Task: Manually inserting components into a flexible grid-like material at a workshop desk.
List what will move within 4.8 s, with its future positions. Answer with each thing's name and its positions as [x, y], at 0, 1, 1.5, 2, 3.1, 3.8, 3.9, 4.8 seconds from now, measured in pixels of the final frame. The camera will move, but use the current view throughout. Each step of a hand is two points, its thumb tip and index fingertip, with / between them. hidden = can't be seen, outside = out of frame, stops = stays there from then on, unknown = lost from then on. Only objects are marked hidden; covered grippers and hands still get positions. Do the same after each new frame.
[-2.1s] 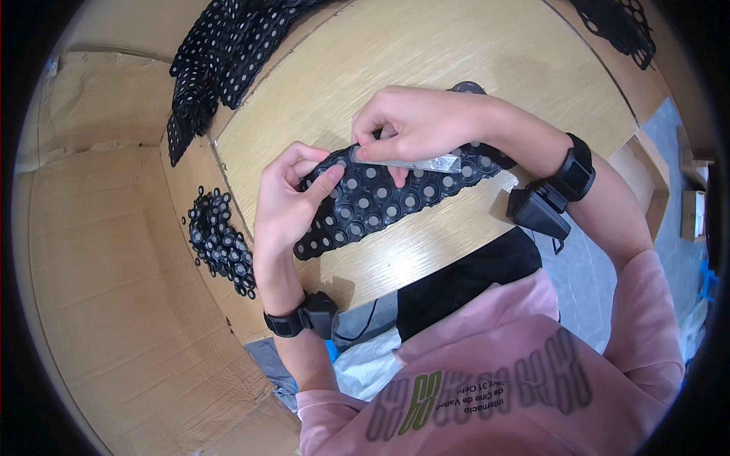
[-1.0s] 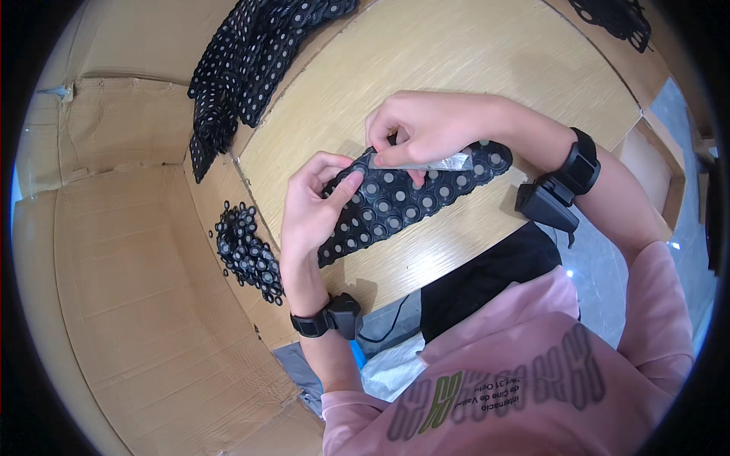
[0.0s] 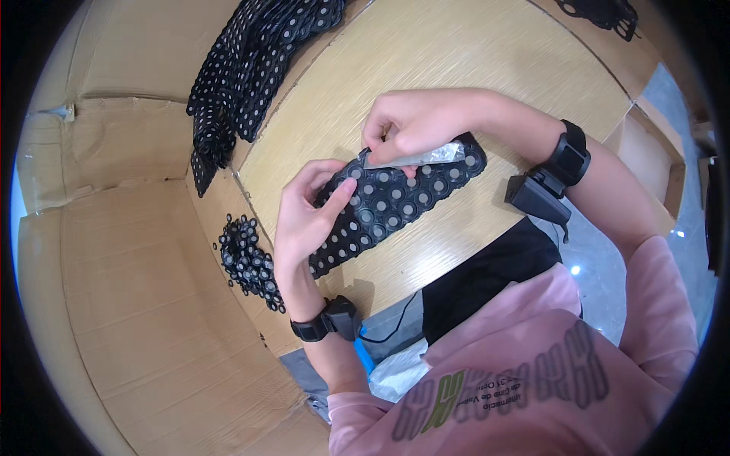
black rubber sheet with grid of round inserts: [386, 198] [385, 203] [375, 196] [381, 198] [379, 197] [376, 214] stops
flat metal blade: [417, 157] [418, 150] [418, 146] [426, 151] [429, 140] [420, 152] [419, 150] [428, 134]
left hand: [348, 184]/[344, 175] [359, 181]/[354, 174] [350, 179]/[342, 163] [359, 170]/[353, 160] [370, 165]/[364, 154] [372, 167]/[362, 168] [372, 165]/[362, 166] [364, 167]/[349, 158]
right hand: [375, 160]/[401, 163] [374, 171]/[393, 162] [377, 149]/[401, 151] [382, 157]/[402, 150] [389, 150]/[408, 145] [389, 153]/[406, 146] [386, 153]/[404, 144] [391, 138]/[410, 135]

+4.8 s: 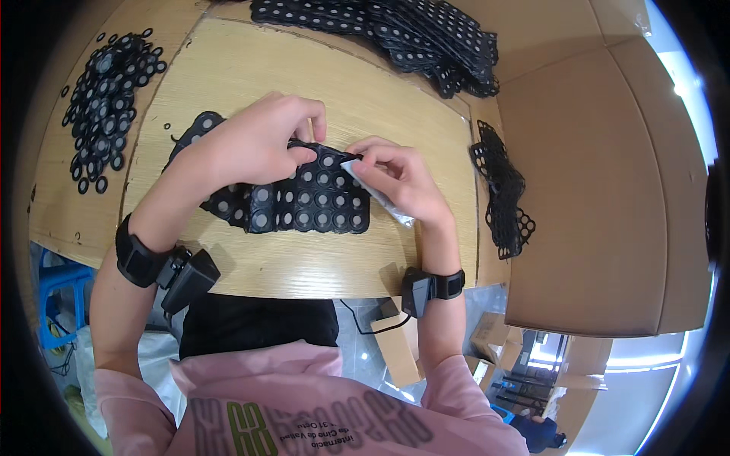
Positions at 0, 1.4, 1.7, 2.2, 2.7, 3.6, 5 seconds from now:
black rubber sheet with grid of round inserts: [271, 194] [267, 201] [269, 199] [267, 204] [266, 204] [298, 196] [296, 205]
flat metal blade: [378, 194] hidden [381, 194] [383, 201] [382, 203] [403, 182] [427, 180]
left hand: [308, 158]/[309, 139] [323, 166]/[319, 161] [318, 165]/[311, 156] [329, 171]/[324, 160] [325, 171]/[317, 161] [344, 156]/[335, 152] [310, 452]/[312, 445]
right hand: [352, 167]/[363, 180] [338, 167]/[351, 174] [354, 164]/[365, 179] [356, 175]/[370, 189] [354, 175]/[364, 188] [400, 176]/[409, 182] unknown

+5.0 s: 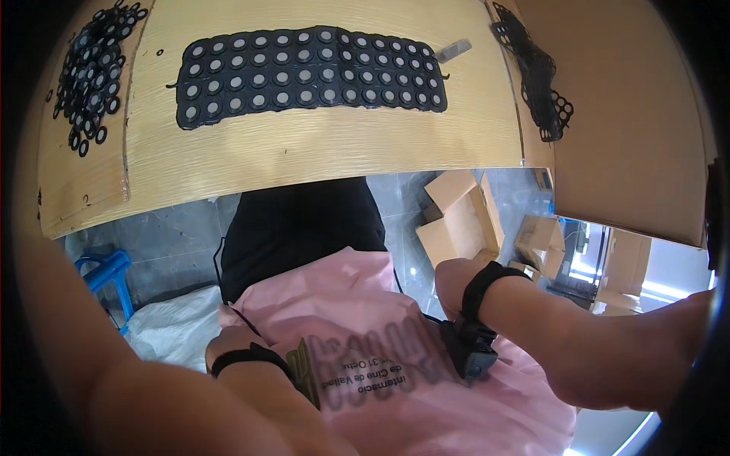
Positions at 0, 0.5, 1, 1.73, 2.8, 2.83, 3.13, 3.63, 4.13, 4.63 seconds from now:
black rubber sheet with grid of round inserts: [316, 73] [316, 73] [316, 73] [313, 81] [316, 97] [314, 100] [312, 107] [318, 118] [320, 110] [311, 116]
small black rubber ring insert: hidden hidden hidden hidden hidden hidden [200, 74] [171, 91] [153, 88] [133, 84]
left hand: [368, 375]/[368, 362] [357, 371]/[363, 355] [103, 111]/[97, 68] [214, 67]/[196, 34] [203, 82]/[194, 60] [202, 82]/[193, 60] [199, 92]/[186, 74] [160, 92]/[158, 75] [102, 66]/[105, 64] [157, 69]/[163, 52]

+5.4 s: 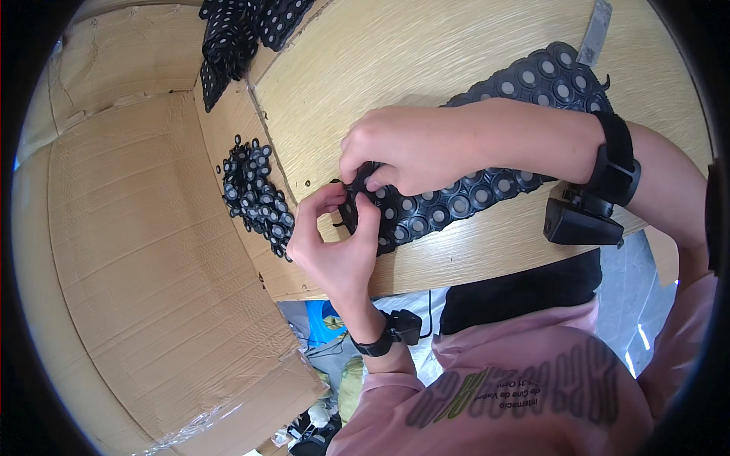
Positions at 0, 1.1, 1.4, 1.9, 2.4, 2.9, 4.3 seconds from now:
small black rubber ring insert: hidden hidden hidden [345, 199] [334, 207] [327, 206] hidden
left hand: [357, 193]/[337, 187] [351, 188]/[339, 176] [343, 194]/[329, 177] [333, 208]/[307, 183] [325, 211]/[296, 186] [317, 211]/[296, 185] [365, 181]/[349, 163]
right hand: [375, 186]/[353, 180] [383, 185]/[373, 184] [380, 191]/[366, 186] [375, 187]/[355, 180] [376, 180]/[365, 171] [380, 180]/[385, 165] [382, 178]/[375, 159]

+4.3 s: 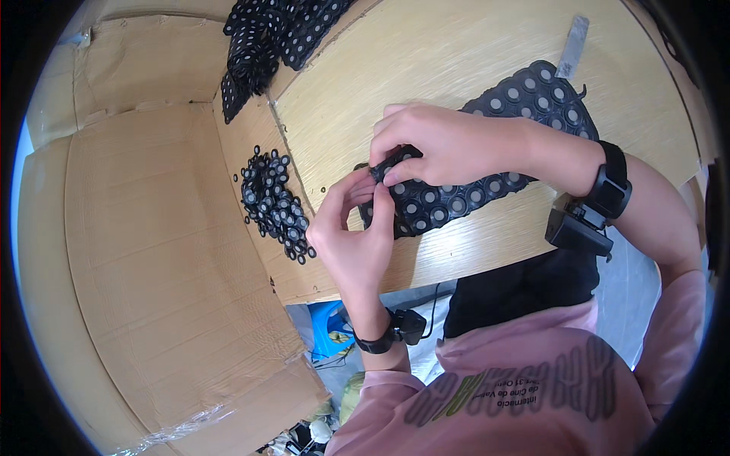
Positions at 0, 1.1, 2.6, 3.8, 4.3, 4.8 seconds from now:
black rubber sheet with grid of round inserts: [481, 182] [479, 187] [478, 175] [476, 178] [463, 175] [463, 171]
small black rubber ring insert: hidden hidden hidden [389, 176] [274, 199] [276, 225]
left hand: [375, 186]/[361, 170] [374, 187]/[360, 173] [389, 177]/[374, 165] [393, 180]/[378, 167] [272, 202]/[271, 195] [278, 211]/[266, 205]
right hand: [390, 182]/[384, 166] [396, 187]/[382, 175] [409, 172]/[395, 165] [411, 177]/[400, 167] [410, 170]/[402, 155] [415, 161]/[413, 148]

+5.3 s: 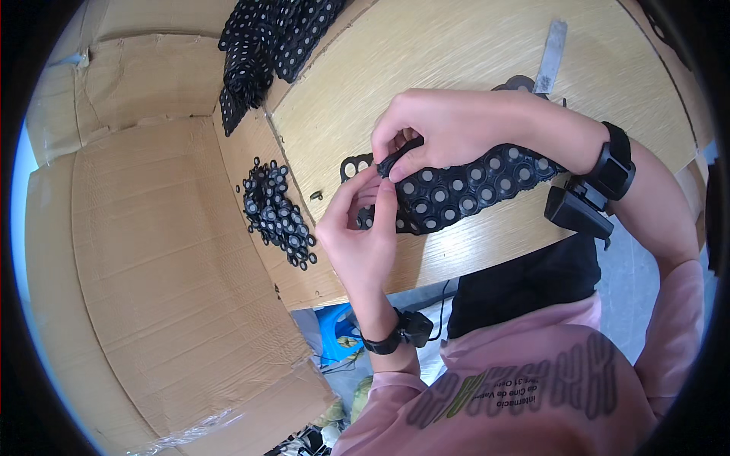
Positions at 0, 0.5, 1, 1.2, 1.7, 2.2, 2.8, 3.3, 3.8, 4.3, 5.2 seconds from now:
black rubber sheet with grid of round inserts: [459, 177] [459, 183] [455, 171] [455, 171] [455, 171] [455, 175] [452, 177] [453, 176] [452, 185] [453, 182] [439, 177]
small black rubber ring insert: [316, 195] [340, 142] [352, 98] [359, 101] [355, 116] [265, 170] hidden hidden hidden hidden hidden
small black rubber ring insert: [383, 170] [375, 186] [310, 187] hidden hidden hidden hidden hidden hidden hidden hidden
small black rubber ring insert: hidden hidden hidden hidden hidden [403, 160] [402, 163] [392, 167] [390, 177] [394, 171] hidden
left hand: [383, 181]/[371, 166] [367, 191]/[369, 183] [306, 193]/[304, 183] [328, 178]/[321, 167] [360, 121]/[355, 98] [265, 174]/[259, 171] [251, 215]/[244, 213] [393, 175]/[381, 163] [380, 179]/[384, 172] [392, 178]/[386, 165] [330, 181]/[327, 174]
right hand: [397, 182]/[395, 171] [401, 193]/[394, 185] [388, 140]/[371, 118] [387, 129]/[367, 99] [398, 130]/[398, 121] [426, 175]/[407, 145] [426, 166]/[420, 145] [415, 175]/[403, 163] [415, 188]/[402, 179] [416, 182]/[401, 171] [403, 173]/[427, 149]

